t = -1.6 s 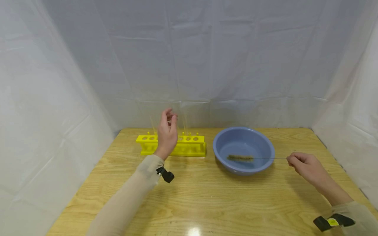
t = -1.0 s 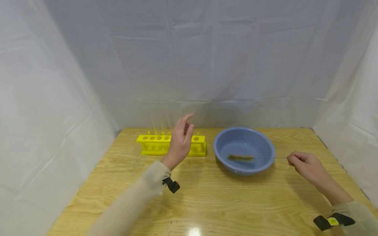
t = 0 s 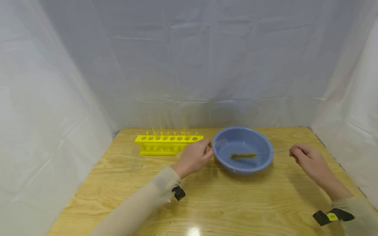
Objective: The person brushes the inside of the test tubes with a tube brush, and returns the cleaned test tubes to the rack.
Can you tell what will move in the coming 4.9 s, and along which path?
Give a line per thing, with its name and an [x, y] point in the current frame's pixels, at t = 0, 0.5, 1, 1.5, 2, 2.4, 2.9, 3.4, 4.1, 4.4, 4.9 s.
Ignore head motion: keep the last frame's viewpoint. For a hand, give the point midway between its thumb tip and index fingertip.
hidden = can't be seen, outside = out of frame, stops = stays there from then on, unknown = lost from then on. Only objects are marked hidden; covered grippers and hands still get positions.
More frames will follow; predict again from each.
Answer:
clear glass test tube: [206, 147] [205, 151] [205, 151] [206, 151] [206, 148] [206, 149] [206, 149] [208, 150] [214, 149] [216, 150] [221, 151]
wire tube brush with brown bristles: [263, 153] [267, 151] [268, 150] [269, 150] [272, 145] [272, 147] [272, 147] [269, 149] [257, 148] [247, 150] [230, 152]
left hand: [207, 148] [209, 151] [210, 150] [210, 149] [210, 149] [210, 150] [211, 150] [212, 151] [217, 151] [217, 150] [224, 152]
right hand: [283, 150] [288, 148] [290, 148] [292, 147] [296, 146] [297, 147] [299, 146] [295, 146] [281, 148] [273, 149] [251, 153]

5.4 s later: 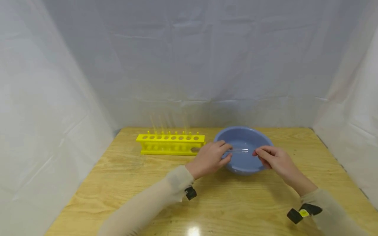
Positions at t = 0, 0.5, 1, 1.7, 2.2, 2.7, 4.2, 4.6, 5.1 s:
right hand: [248, 152] [253, 153] [250, 150] [254, 155] [256, 156] [252, 155] [255, 154] [253, 153] [255, 155]

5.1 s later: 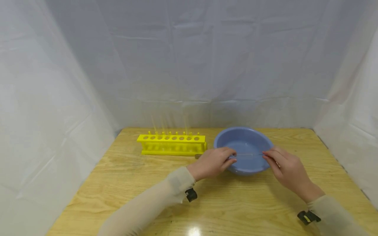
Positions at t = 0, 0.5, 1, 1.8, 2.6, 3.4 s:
wire tube brush with brown bristles: [232, 155] [231, 155] [230, 155] [231, 156] [240, 155] hidden
left hand: [230, 157] [230, 156] [229, 155] [230, 156] [222, 155] unknown
right hand: [256, 155] [254, 156] [254, 156] [257, 156] [266, 154] unknown

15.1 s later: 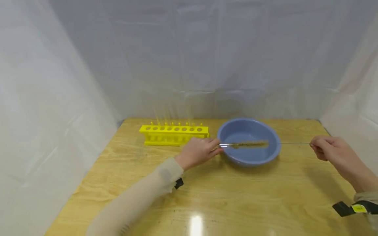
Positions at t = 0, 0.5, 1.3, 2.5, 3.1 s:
clear glass test tube: [210, 145] [206, 141] [205, 137] [209, 130] [210, 129]
wire tube brush with brown bristles: [273, 144] [279, 145] [279, 151] stops
left hand: [215, 147] [209, 144] [207, 139] [213, 132] [212, 131]
right hand: [305, 143] [308, 146] [303, 149] [302, 152] [301, 153]

